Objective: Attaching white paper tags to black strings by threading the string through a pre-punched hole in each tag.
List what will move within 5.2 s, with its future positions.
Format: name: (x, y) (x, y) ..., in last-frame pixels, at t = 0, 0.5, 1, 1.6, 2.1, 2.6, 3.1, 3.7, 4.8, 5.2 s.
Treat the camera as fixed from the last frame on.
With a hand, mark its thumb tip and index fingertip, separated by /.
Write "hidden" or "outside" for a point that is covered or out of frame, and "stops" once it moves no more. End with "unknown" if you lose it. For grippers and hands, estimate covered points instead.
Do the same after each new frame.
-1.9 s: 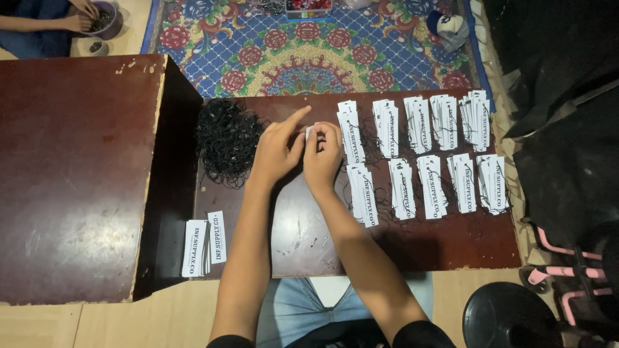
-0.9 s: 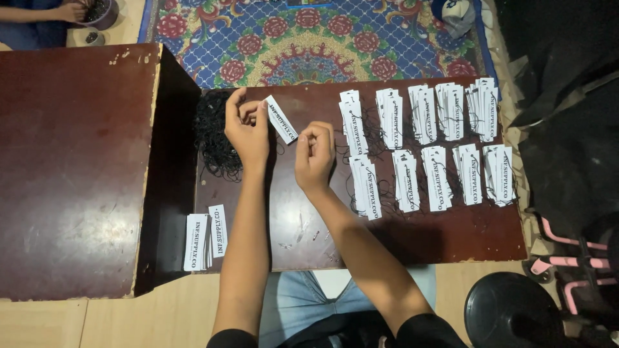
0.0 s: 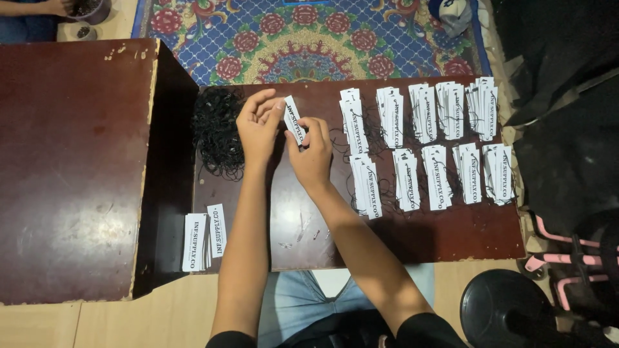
white paper tag: (294, 121) (295, 122) (411, 88) (392, 112) (390, 120) stops
black string: (286, 105) (291, 111) (412, 78) hidden hidden hidden hidden hidden hidden hidden
black string: hidden hidden hidden hidden hidden (260, 135) (280, 128) (265, 128) (272, 131) (280, 118)
left hand: (281, 101)/(270, 88) (279, 100)/(277, 86) (281, 100)/(286, 94) (257, 98)/(267, 99) (199, 100)/(221, 102) (211, 97)/(232, 101) (280, 108)/(271, 142) (250, 101)/(254, 128) (247, 104)/(226, 108) (278, 107)/(285, 122)
right hand: (289, 131)/(300, 124) (289, 133)/(299, 127) (402, 106)/(417, 101) (392, 128)/(405, 120) (265, 150)/(261, 141) (259, 139)/(258, 135) (279, 131)/(278, 126) (266, 131)/(272, 127) (283, 118)/(285, 117) (281, 118)/(282, 117)

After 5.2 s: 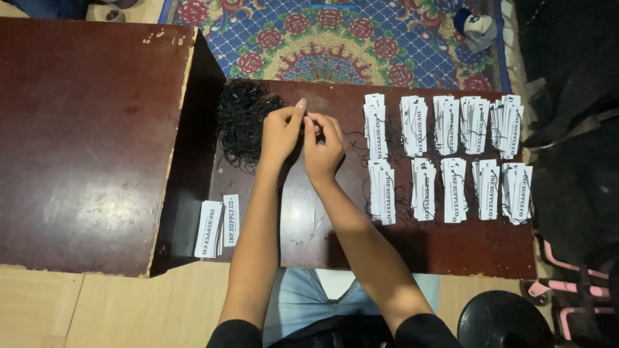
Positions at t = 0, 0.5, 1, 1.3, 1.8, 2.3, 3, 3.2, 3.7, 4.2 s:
white paper tag: (207, 229) (207, 229) (207, 229) (207, 229) (207, 236) (310, 124) (333, 120) (333, 121) (334, 126) (333, 127)
black string: (306, 116) (305, 128) (315, 110) (321, 107) (319, 106) (321, 109) (323, 112) stops
left hand: (305, 105)/(309, 120) (245, 91)/(256, 91) (315, 107)/(321, 111) (319, 110)/(322, 112) (316, 108)/(320, 111) (316, 112)/(318, 115) (326, 114)/(329, 110) (325, 114)/(330, 112) (323, 114)/(329, 108) (326, 118)/(332, 112)
right hand: (308, 116)/(309, 115) (328, 119)/(322, 113) (292, 124)/(292, 119) (201, 214)/(214, 191) (207, 215)/(200, 199) (308, 110)/(318, 90) (327, 114)/(334, 105) (322, 113)/(334, 103) (325, 118)/(334, 112) (328, 119)/(332, 109)

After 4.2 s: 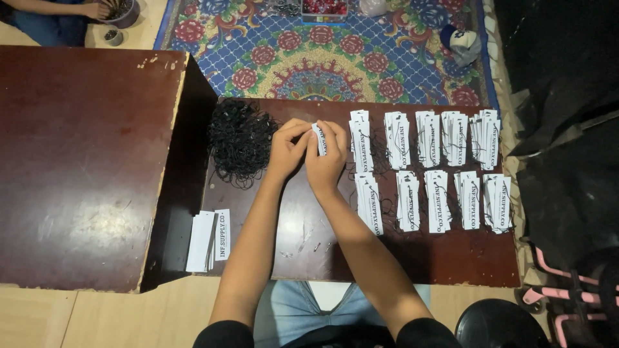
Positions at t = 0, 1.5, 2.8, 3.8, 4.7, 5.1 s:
white paper tag: (319, 140) (300, 132) (448, 124) (450, 139) stops
black string: (312, 128) (288, 117) hidden hidden hidden hidden
left hand: (313, 131)/(319, 126) (286, 116)/(289, 117) (292, 115)/(306, 124) (239, 111)/(263, 110) (216, 112)/(235, 112) (252, 107)/(265, 113)
right hand: (314, 133)/(318, 123) (298, 141)/(307, 134) (442, 136)/(451, 131) (296, 144)/(294, 139) (287, 148)/(280, 137) (283, 149)/(284, 145)

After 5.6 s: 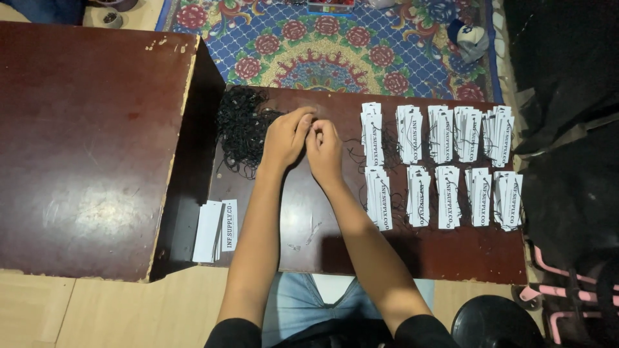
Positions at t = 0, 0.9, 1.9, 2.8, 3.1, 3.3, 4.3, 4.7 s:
black string: (313, 119) (312, 121) (321, 120) (299, 130) (293, 132) (300, 133) (318, 128) (308, 127)
left hand: (308, 114)/(318, 111) (309, 114)/(317, 108) (304, 109)/(301, 124) (298, 108)/(307, 120) (284, 105)/(289, 113) (278, 104)/(284, 102) (319, 115)/(316, 131) (306, 116)/(306, 123)
right hand: (314, 131)/(315, 130) (313, 127)/(312, 121) (341, 123)/(341, 117) (303, 136)/(298, 135) (302, 138)/(295, 138) (310, 136)/(304, 136) (312, 142)/(309, 139) (284, 163)/(282, 160)

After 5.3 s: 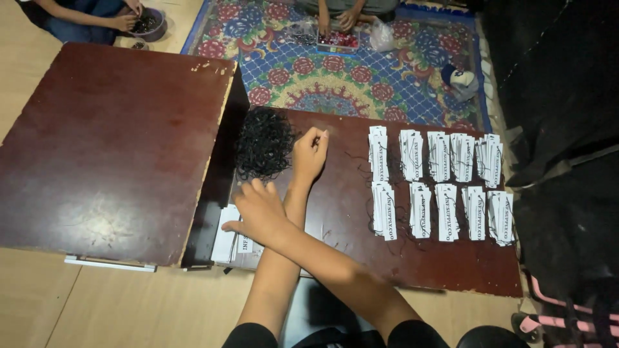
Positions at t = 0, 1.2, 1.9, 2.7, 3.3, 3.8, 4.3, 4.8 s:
white paper tag: (224, 237) (338, 148) (338, 142) (334, 150) (331, 156) stops
right hand: (226, 228)/(238, 202) (337, 149)/(342, 131) (344, 146)/(343, 131) (336, 144)/(337, 136) (334, 145)/(338, 136) (335, 144)/(337, 136) (343, 144)/(337, 139) (339, 145)/(338, 143)

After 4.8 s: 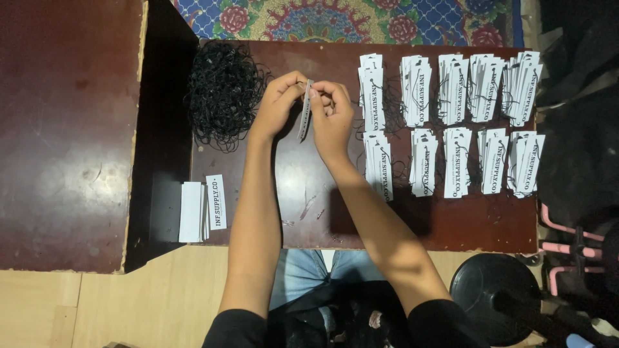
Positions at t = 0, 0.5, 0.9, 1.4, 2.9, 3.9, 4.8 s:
white paper tag: (306, 110) (309, 110) (312, 112) (296, 100) (366, 149) (374, 160) (375, 161)
black string: (304, 83) (306, 81) (316, 88) (305, 86) hidden hidden hidden
left hand: (306, 84)/(309, 95) (307, 81)/(310, 96) (314, 84)/(311, 101) (286, 69)/(282, 63) (251, 58)/(278, 45) (272, 58)/(287, 50) (258, 99)/(273, 90)
right hand: (316, 91)/(314, 88) (318, 89)/(315, 83) (320, 92)/(316, 92) (321, 98)/(317, 99) (355, 163)/(368, 151) (355, 166)/(377, 173) (251, 96)/(242, 97)

